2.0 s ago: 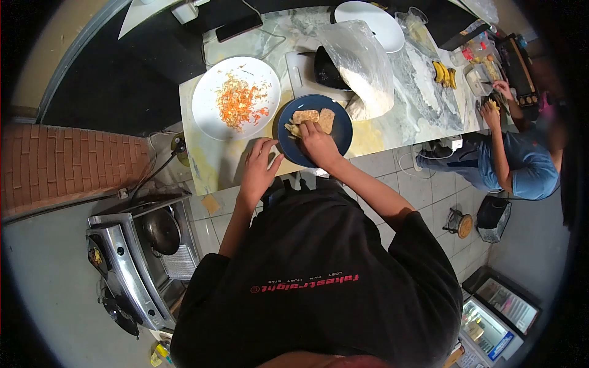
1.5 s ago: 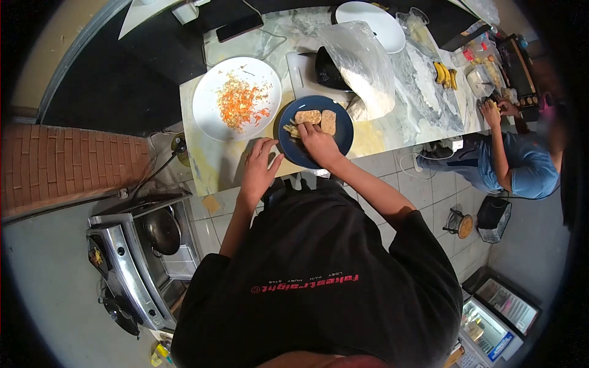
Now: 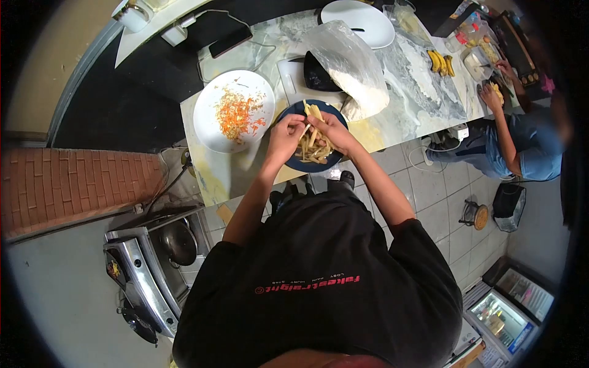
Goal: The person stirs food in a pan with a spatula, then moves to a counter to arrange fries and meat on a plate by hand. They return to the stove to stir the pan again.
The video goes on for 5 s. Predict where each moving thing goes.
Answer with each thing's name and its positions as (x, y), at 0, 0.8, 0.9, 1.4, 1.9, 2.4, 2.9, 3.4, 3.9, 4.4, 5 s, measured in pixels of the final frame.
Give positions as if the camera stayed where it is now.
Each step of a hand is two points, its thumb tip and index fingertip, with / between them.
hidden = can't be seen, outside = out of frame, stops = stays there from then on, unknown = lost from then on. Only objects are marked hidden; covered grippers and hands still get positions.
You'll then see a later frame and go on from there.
handful of fries: (314, 117) (316, 121) (314, 122) (314, 125) (315, 127) (318, 125) (318, 125) (315, 128) (314, 129) stops
left hand: (303, 125)/(303, 119) (299, 114)/(298, 102) (300, 109)/(300, 97) (304, 105)/(306, 102) (301, 111)/(301, 103) (314, 146)/(308, 137) (315, 147)/(312, 141) (314, 150)/(309, 146) (315, 151)/(308, 145) (312, 146)/(306, 143) (312, 114)/(310, 105)
right hand: (310, 117)/(308, 124) (312, 115)/(311, 121) (311, 116)/(309, 122) (309, 118)/(305, 123) (307, 114)/(303, 121) (322, 103)/(315, 111) (321, 105)/(310, 104) (321, 101)/(312, 112) (319, 106)/(311, 115) stops

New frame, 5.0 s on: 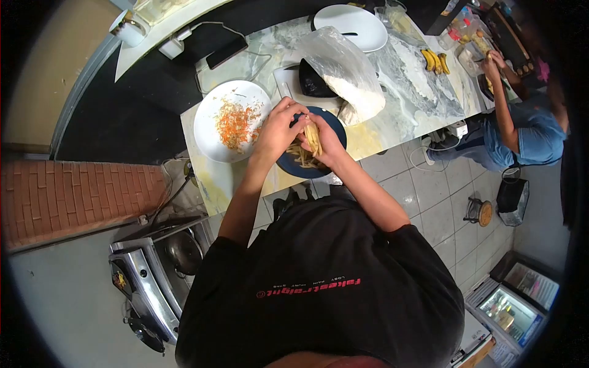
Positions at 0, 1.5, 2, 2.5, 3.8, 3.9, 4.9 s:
left hand: (308, 120)/(306, 112) (319, 156)/(309, 131) (317, 151)/(308, 132) (314, 149)/(316, 136) stops

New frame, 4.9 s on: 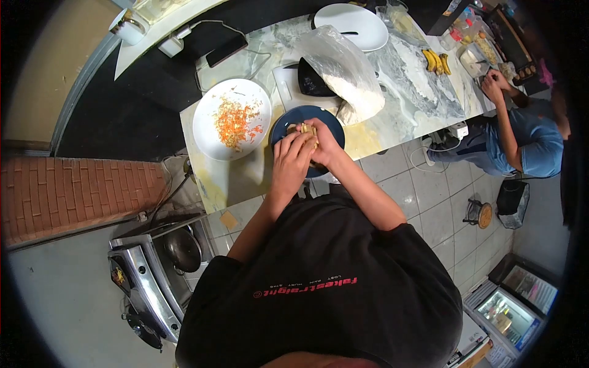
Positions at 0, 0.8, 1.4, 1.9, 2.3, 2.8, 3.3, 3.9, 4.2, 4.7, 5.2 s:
handful of fries: (310, 134) (315, 147) (316, 141) (313, 142) (313, 143) (316, 144) (321, 95) (311, 85) (312, 83) (308, 104) (307, 109)
left hand: (313, 152)/(314, 138) (323, 161)/(317, 139) (300, 162)/(293, 139) (318, 161)/(314, 138) (317, 160)/(313, 139) (295, 160)/(290, 145) (288, 163)/(281, 150) (282, 163)/(275, 151) (282, 162)/(275, 150) (280, 161)/(273, 149) (255, 171)/(248, 158)
right hand: (306, 121)/(300, 128) (305, 124)/(301, 132) (307, 122)/(307, 130) (305, 123)/(304, 129) (304, 122)/(307, 130) (305, 119)/(316, 131) (290, 87)/(290, 98) (275, 80)/(275, 86) (276, 77)/(274, 84) (285, 102)/(283, 107) (285, 101)/(286, 109)

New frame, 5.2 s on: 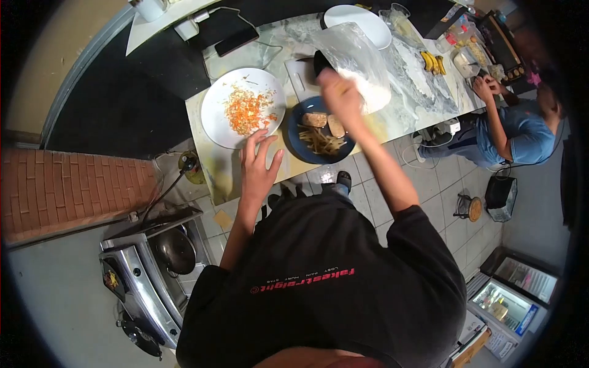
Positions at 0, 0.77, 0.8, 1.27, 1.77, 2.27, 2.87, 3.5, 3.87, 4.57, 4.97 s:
handful of fries: (341, 92) (360, 95) (362, 94) (325, 126) (330, 124) (334, 133) (337, 138) (351, 127) (388, 161) (291, 206) (208, 313)
left hand: (282, 152)/(276, 139) (239, 193)/(234, 181) (239, 195)/(235, 183) (267, 219)/(262, 209) (258, 242)/(267, 236) (267, 260)/(273, 252) (263, 276)/(271, 266) (274, 266)/(283, 257) (277, 255)/(287, 247) (240, 309)/(253, 314) (233, 364)/(245, 367)
right hand: (321, 83)/(319, 92) (331, 79)/(324, 96) (322, 88)/(319, 99) (314, 124)/(313, 122) (316, 123)/(328, 133) (320, 141)/(327, 134) (323, 156)/(329, 153) (340, 142)/(342, 137) (376, 163)/(381, 161) (284, 222)/(291, 217) (207, 328)/(214, 327)

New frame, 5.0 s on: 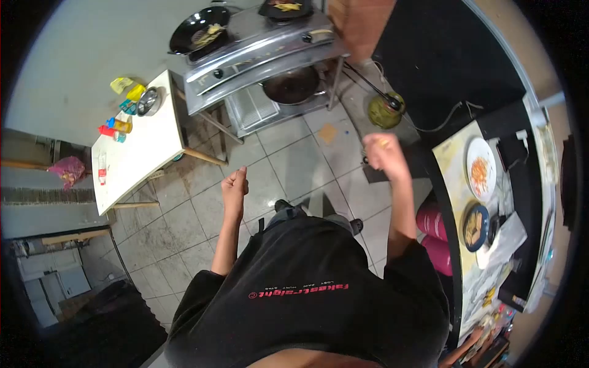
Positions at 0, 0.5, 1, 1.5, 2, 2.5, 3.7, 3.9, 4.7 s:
handful of fries: (384, 144) (301, 103) (219, 14) (212, 28) (207, 33) stops
left hand: (244, 167)/(240, 186) (190, 142)/(188, 158) (171, 99)/(171, 110) (162, 94)/(162, 101) (154, 91)/(153, 99) (154, 93)/(154, 101) (218, 69)/(225, 74) (248, 94)/(254, 97) (398, 221)/(398, 220)
right hand: (369, 141)/(368, 151) (290, 103)/(297, 111) (204, 16)/(209, 17) (206, 30)/(205, 30) (207, 31)/(204, 30) (191, 19)/(189, 18) (309, 130)/(318, 130) (319, 175)/(326, 175) (418, 290)/(427, 283)

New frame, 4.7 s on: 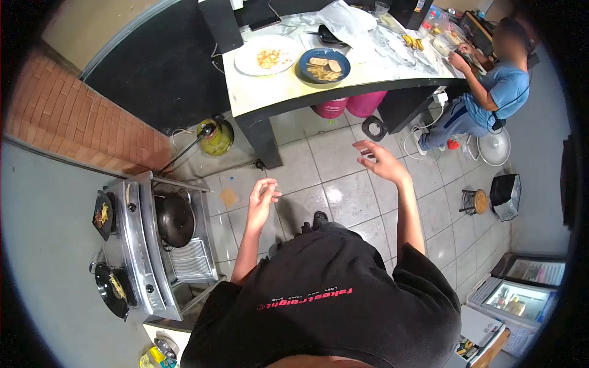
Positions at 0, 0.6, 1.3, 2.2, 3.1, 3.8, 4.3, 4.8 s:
oblong piece of meat: (318, 62) (318, 62) (318, 62) (321, 47) (314, 24) stops
oblong piece of meat: (335, 65) (335, 65) hidden hidden (332, 48) (327, 38) stops
left hand: (273, 185)/(276, 181) (291, 101)/(293, 101) (283, 62)/(285, 64) (287, 60)/(290, 62) (293, 61)/(296, 63) stops
right hand: (360, 161)/(356, 147) (338, 76)/(329, 68) (323, 60)/(318, 53) (326, 59)/(324, 56) (337, 74)/(331, 68) (329, 72)/(328, 58) (324, 71)/(326, 61) (312, 68)/(316, 60)

